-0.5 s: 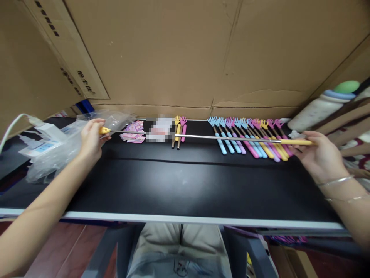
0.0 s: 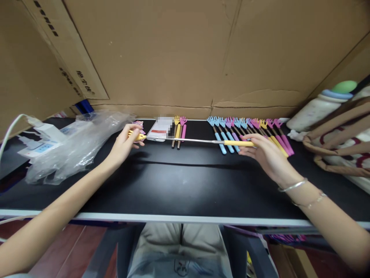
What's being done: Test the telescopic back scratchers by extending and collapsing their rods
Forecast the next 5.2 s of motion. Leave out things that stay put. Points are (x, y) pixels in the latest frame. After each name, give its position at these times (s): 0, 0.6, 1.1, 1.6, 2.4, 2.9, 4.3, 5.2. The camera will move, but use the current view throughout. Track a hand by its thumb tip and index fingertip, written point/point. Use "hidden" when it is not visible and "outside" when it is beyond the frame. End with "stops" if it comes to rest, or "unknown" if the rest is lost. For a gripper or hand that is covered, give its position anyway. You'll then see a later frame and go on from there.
yellow telescopic back scratcher: (191, 141) (202, 146) (203, 152) (199, 151) (202, 154) (202, 153) (205, 135) (207, 137)
left hand: (139, 129)/(140, 129) (169, 145)/(167, 138) (181, 154)/(178, 149) (180, 153)/(178, 149) (195, 152)/(190, 151) (194, 154)/(188, 150) (126, 130)/(125, 126) (122, 132)/(120, 130)
right hand: (251, 139)/(246, 138) (240, 146)/(231, 145) (229, 154)/(221, 154) (218, 156)/(214, 153) (208, 157)/(207, 152) (206, 157)/(207, 153) (282, 142)/(284, 138) unknown

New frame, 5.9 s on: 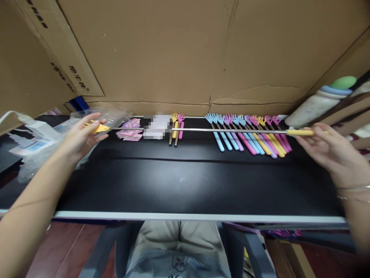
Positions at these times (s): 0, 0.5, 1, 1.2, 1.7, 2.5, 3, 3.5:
yellow telescopic back scratcher: (199, 130) (196, 130) (198, 132) (194, 133) (197, 134) (199, 142) (198, 145) (201, 146)
left hand: (100, 123)/(100, 116) (97, 126)/(95, 118) (103, 125)/(102, 118) (120, 123)/(127, 119) (146, 124)/(145, 113) (176, 140)/(175, 122) (177, 148)/(177, 128) (175, 153)/(174, 143)
right hand: (308, 129)/(314, 129) (294, 125)/(295, 125) (296, 127)/(293, 124) (274, 127)/(264, 122) (254, 133)/(254, 126) (227, 142)/(219, 139) (226, 145)/(218, 141) (228, 147)/(224, 144)

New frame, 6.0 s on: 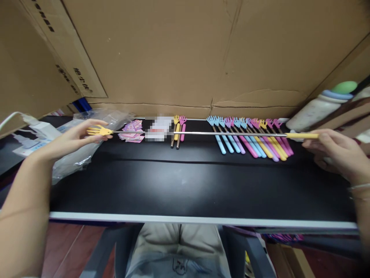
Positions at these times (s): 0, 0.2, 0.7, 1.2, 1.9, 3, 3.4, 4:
yellow telescopic back scratcher: (203, 134) (202, 129) (196, 129) (194, 138) (201, 143) (198, 138) (197, 143) (196, 147)
left hand: (106, 136)/(108, 125) (101, 125)/(103, 119) (103, 119)/(100, 118) (159, 137)/(155, 130) (176, 146)/(174, 135) (181, 140)/(177, 135) (181, 144)/(177, 139) (182, 150)/(178, 145)
right hand: (313, 132)/(310, 138) (313, 130)/(312, 132) (301, 131)/(303, 133) (246, 141)/(241, 143) (233, 144)/(226, 149) (213, 143)/(209, 139) (211, 147)/(207, 145) (209, 152)/(208, 148)

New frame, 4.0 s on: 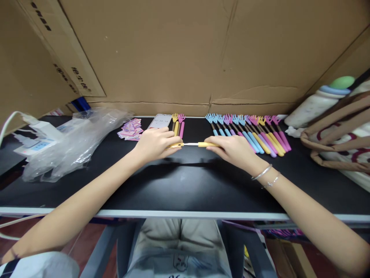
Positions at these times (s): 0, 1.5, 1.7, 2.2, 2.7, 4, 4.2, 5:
yellow telescopic back scratcher: (195, 144) (203, 125) (202, 124) (139, 121) (159, 119) (175, 125) stops
left hand: (181, 147)/(178, 143) (131, 124)/(128, 120) (122, 122)/(119, 119) (79, 120)/(78, 120) (82, 119)/(79, 115) stops
right hand: (208, 148)/(207, 145) (277, 130)/(276, 128) (284, 129)/(282, 129) (313, 126)/(316, 131) (262, 134)/(258, 130) (264, 132)/(260, 127) (263, 133)/(259, 129) (261, 133)/(258, 127)

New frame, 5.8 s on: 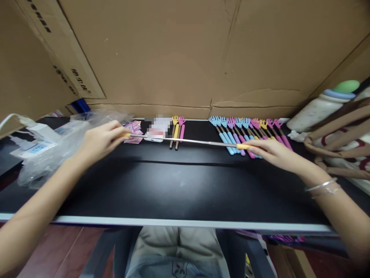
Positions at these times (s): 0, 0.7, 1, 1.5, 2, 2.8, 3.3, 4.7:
yellow telescopic back scratcher: (188, 141) (199, 152) (201, 151) (203, 156) (203, 140) (204, 122) (201, 126) (208, 144)
left hand: (129, 137)/(130, 133) (184, 150)/(179, 149) (188, 149)/(182, 150) (196, 157)/(190, 154) (169, 138)/(165, 137) (115, 117)/(109, 116) (121, 120)/(122, 118) (179, 145)/(178, 144)
right hand: (249, 146)/(244, 143) (210, 156)/(208, 155) (213, 155)/(211, 153) (200, 159)/(203, 159) (226, 144)/(227, 143) (282, 130)/(285, 127) (271, 135)/(267, 132) (224, 145)/(222, 146)

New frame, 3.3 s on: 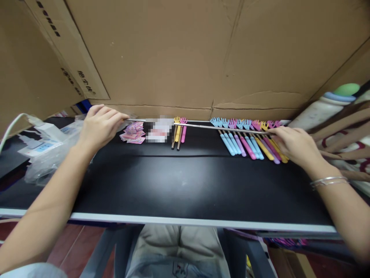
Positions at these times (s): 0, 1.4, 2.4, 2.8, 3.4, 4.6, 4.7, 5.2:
yellow telescopic back scratcher: (202, 127) (210, 145) (205, 142) (204, 159) (205, 154) (200, 145) (200, 145) (200, 151)
left hand: (125, 121)/(126, 118) (182, 145)/(180, 144) (174, 140)/(171, 140) (199, 160)/(193, 159) (194, 154)/(192, 150) (176, 142)/(176, 134) (177, 144)/(175, 135) (181, 152)/(180, 146)
right hand: (272, 136)/(268, 133) (225, 146)/(223, 146) (226, 145)/(224, 144) (201, 161)/(201, 159) (208, 157)/(207, 154) (220, 149)/(218, 145) (218, 151)/(217, 147) (216, 155)/(216, 151)

